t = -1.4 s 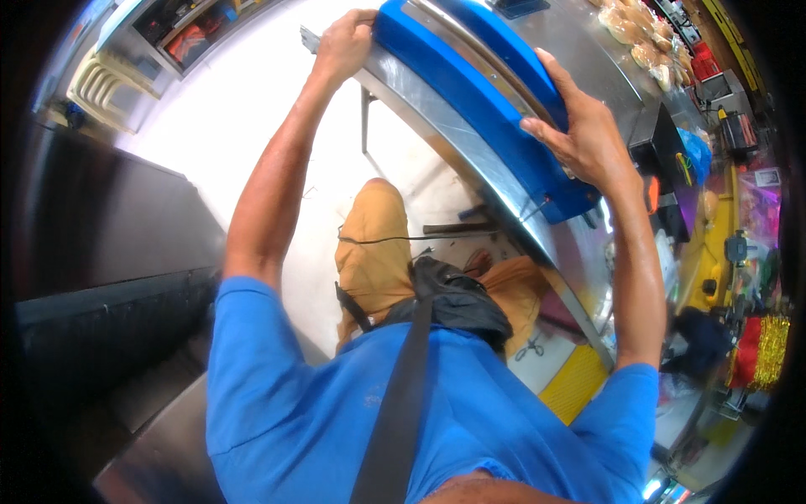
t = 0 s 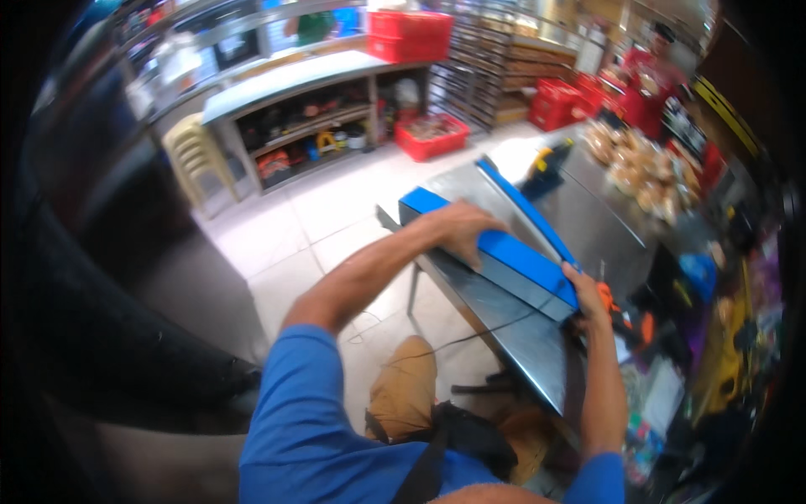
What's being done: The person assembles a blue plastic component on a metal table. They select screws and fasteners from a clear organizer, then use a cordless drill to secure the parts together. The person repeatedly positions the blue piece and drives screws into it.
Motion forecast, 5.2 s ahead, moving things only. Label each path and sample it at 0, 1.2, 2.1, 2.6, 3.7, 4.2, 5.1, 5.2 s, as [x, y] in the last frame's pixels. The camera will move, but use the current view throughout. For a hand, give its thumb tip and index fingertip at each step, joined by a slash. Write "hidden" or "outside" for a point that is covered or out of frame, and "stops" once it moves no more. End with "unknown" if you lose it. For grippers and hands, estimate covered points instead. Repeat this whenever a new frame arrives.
clear plastic parts organizer: [649, 428] [649, 428] [649, 428] [631, 434] [630, 433] stops
left hand: [474, 268]/[503, 230] outside/[443, 503] outside [406, 449]/[418, 450] [569, 461]/[599, 447] [572, 460]/[604, 448] stops
right hand: [565, 263]/[556, 267] [544, 375]/[559, 356] [592, 461]/[608, 451] [616, 463]/[632, 447] [621, 452]/[625, 447] [619, 451]/[622, 445] [630, 450]/[633, 448] [631, 450]/[634, 448]

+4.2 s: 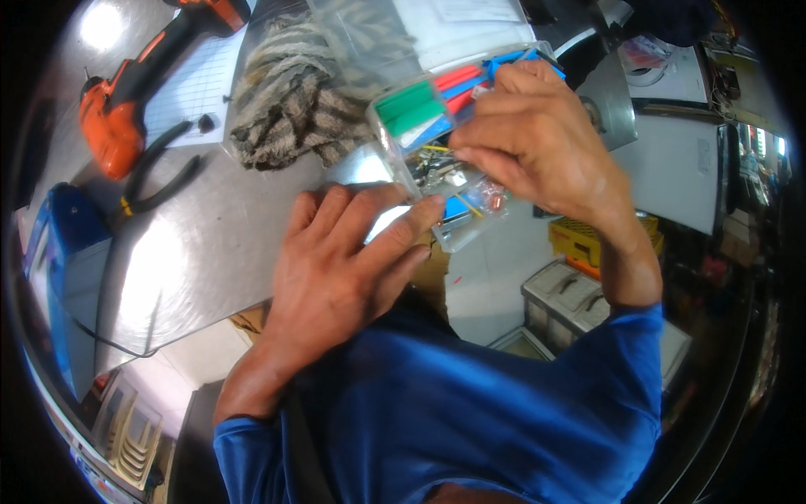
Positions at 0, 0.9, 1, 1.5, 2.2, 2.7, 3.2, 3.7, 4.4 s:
thin yellow stick: [436, 149] [470, 128] [471, 127] [474, 121] [462, 140] [467, 137] [461, 164] [473, 164] hidden
left hand: [409, 255]/[433, 201] [405, 254]/[434, 198] [406, 253]/[433, 199] [479, 159]/[465, 137] [427, 182]/[417, 155] [455, 226]/[438, 156] [451, 218]/[438, 157] [440, 252]/[420, 193] [438, 260]/[429, 204]
right hand: [475, 156]/[467, 141] [498, 133]/[499, 125] [498, 133]/[502, 123] [493, 129]/[497, 122] [484, 146]/[483, 133] [484, 153]/[487, 122] [472, 181]/[471, 143] [472, 183]/[474, 149] [474, 182]/[460, 156]

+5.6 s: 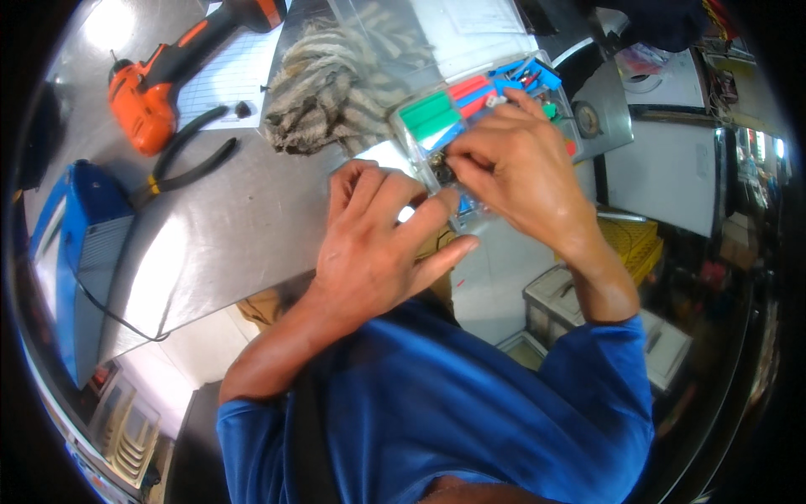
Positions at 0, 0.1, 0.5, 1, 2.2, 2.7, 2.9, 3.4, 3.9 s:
blue impulse heat sealer: [79, 262] [79, 262] [79, 262] [79, 262] [100, 233] [111, 244] [101, 259] [111, 256] [112, 264]
orange cordless drill: [166, 78] [166, 78] [166, 78] [166, 78] [136, 74] [387, 385] [338, 389] [313, 356] [283, 367]
clear plastic parts organizer: [469, 111] [470, 110] [473, 107] [483, 126] stops
small metal screw: hidden [441, 155] [450, 151] [467, 154] hidden hidden hidden hidden hidden
left hand: [456, 246]/[448, 197] [456, 244]/[447, 198] [458, 242]/[452, 192] [396, 229]/[385, 206] [125, 199]/[126, 121] [125, 223]/[124, 161] [111, 245]/[117, 190] [151, 257]/[161, 212] [156, 250]/[160, 221]
right hand: [455, 162]/[459, 155] [458, 162]/[461, 155] [463, 158]/[467, 154] [480, 148]/[487, 145] [184, 68]/[150, 15] [352, 393]/[352, 347] [318, 395]/[312, 344] [290, 363]/[291, 302] [251, 378]/[271, 310]

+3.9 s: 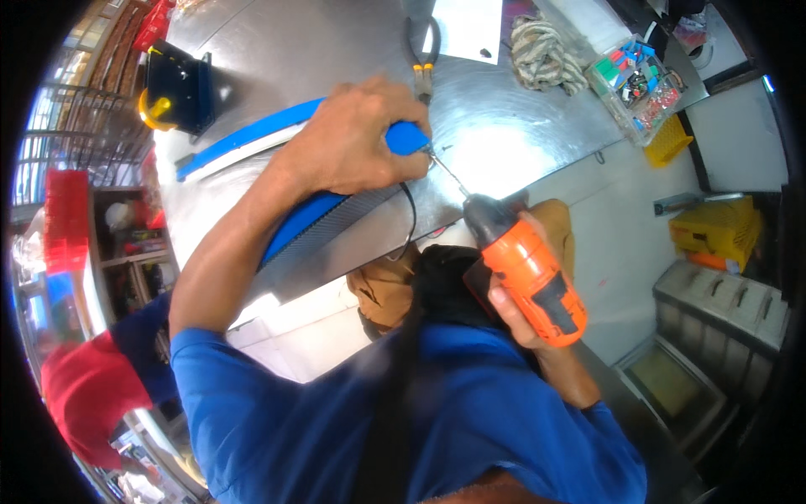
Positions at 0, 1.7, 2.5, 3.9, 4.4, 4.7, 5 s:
blue impulse heat sealer: [309, 202] [324, 199] [324, 199] [333, 197] [331, 198] [328, 197] [325, 202]
orange cordless drill: [525, 273] [520, 265] [527, 262] [526, 262] [535, 267] [538, 271] [542, 279]
left hand: [406, 159]/[414, 135] [420, 171]/[419, 123] [429, 164]/[424, 115] [421, 175]/[423, 124] [430, 165]/[425, 123] [430, 152]/[435, 134] [432, 152]/[435, 144]
right hand: [486, 295]/[512, 221] [487, 265]/[510, 207] [537, 234]/[544, 207] [526, 246]/[529, 193] [535, 250]/[537, 198] [536, 254]/[543, 202] [545, 262]/[551, 214]

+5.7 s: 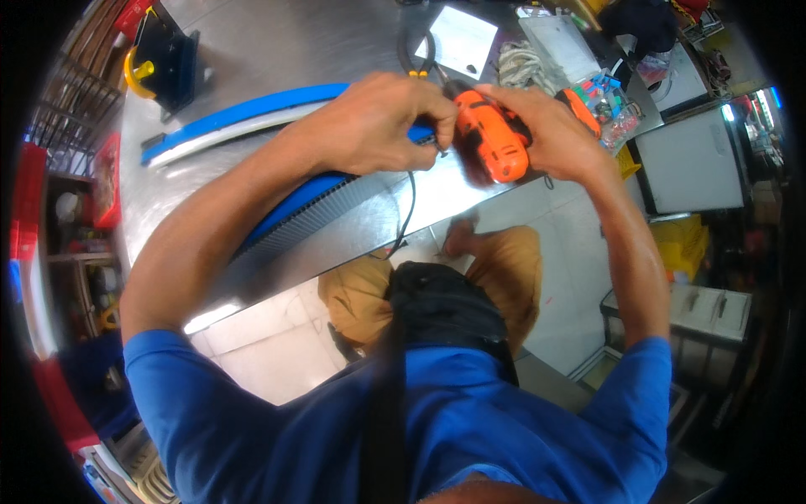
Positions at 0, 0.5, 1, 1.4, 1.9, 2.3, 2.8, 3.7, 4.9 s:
blue impulse heat sealer: [305, 192] [301, 196] [304, 192] [286, 194] [288, 188] [285, 187] [283, 196] stops
small metal screw: [443, 151] [435, 154] [427, 142] [422, 134] hidden hidden hidden hidden hidden
left hand: [422, 151]/[427, 138] [416, 157]/[410, 102] [411, 167]/[416, 112] [386, 165]/[390, 119] [400, 158]/[396, 114] [397, 161]/[412, 97] [398, 161]/[419, 107] [394, 163]/[404, 122] [402, 163]/[402, 125]
right hand: [517, 145]/[484, 88] [438, 159]/[462, 169] [455, 118]/[455, 114] [446, 150]/[443, 151] [439, 150]/[436, 144] [425, 153]/[415, 124] [434, 152]/[422, 124] [439, 154]/[439, 144] [426, 168]/[429, 152]

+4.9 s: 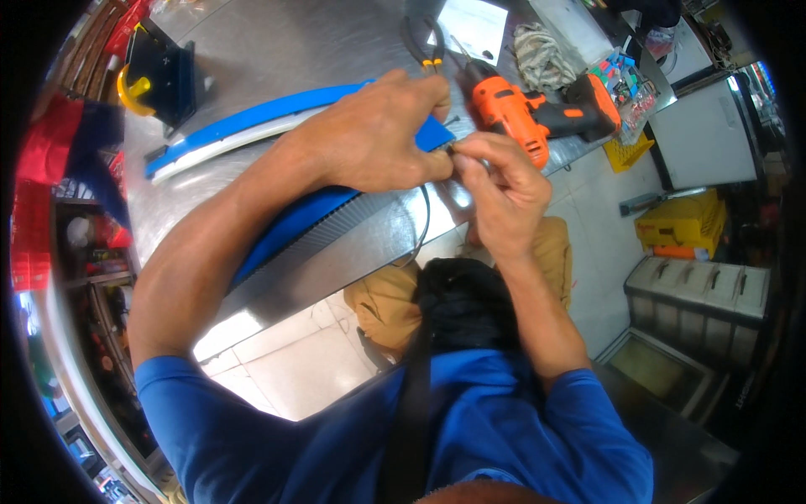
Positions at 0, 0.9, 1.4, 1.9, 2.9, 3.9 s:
orange cordless drill: [526, 116] [526, 116] [526, 116] [524, 120] [538, 278] [537, 278]
right hand: [457, 162]/[459, 145] [497, 144]/[499, 123] [458, 150]/[461, 136] [551, 131]/[512, 74] [522, 267]/[533, 216] [517, 267]/[526, 214]

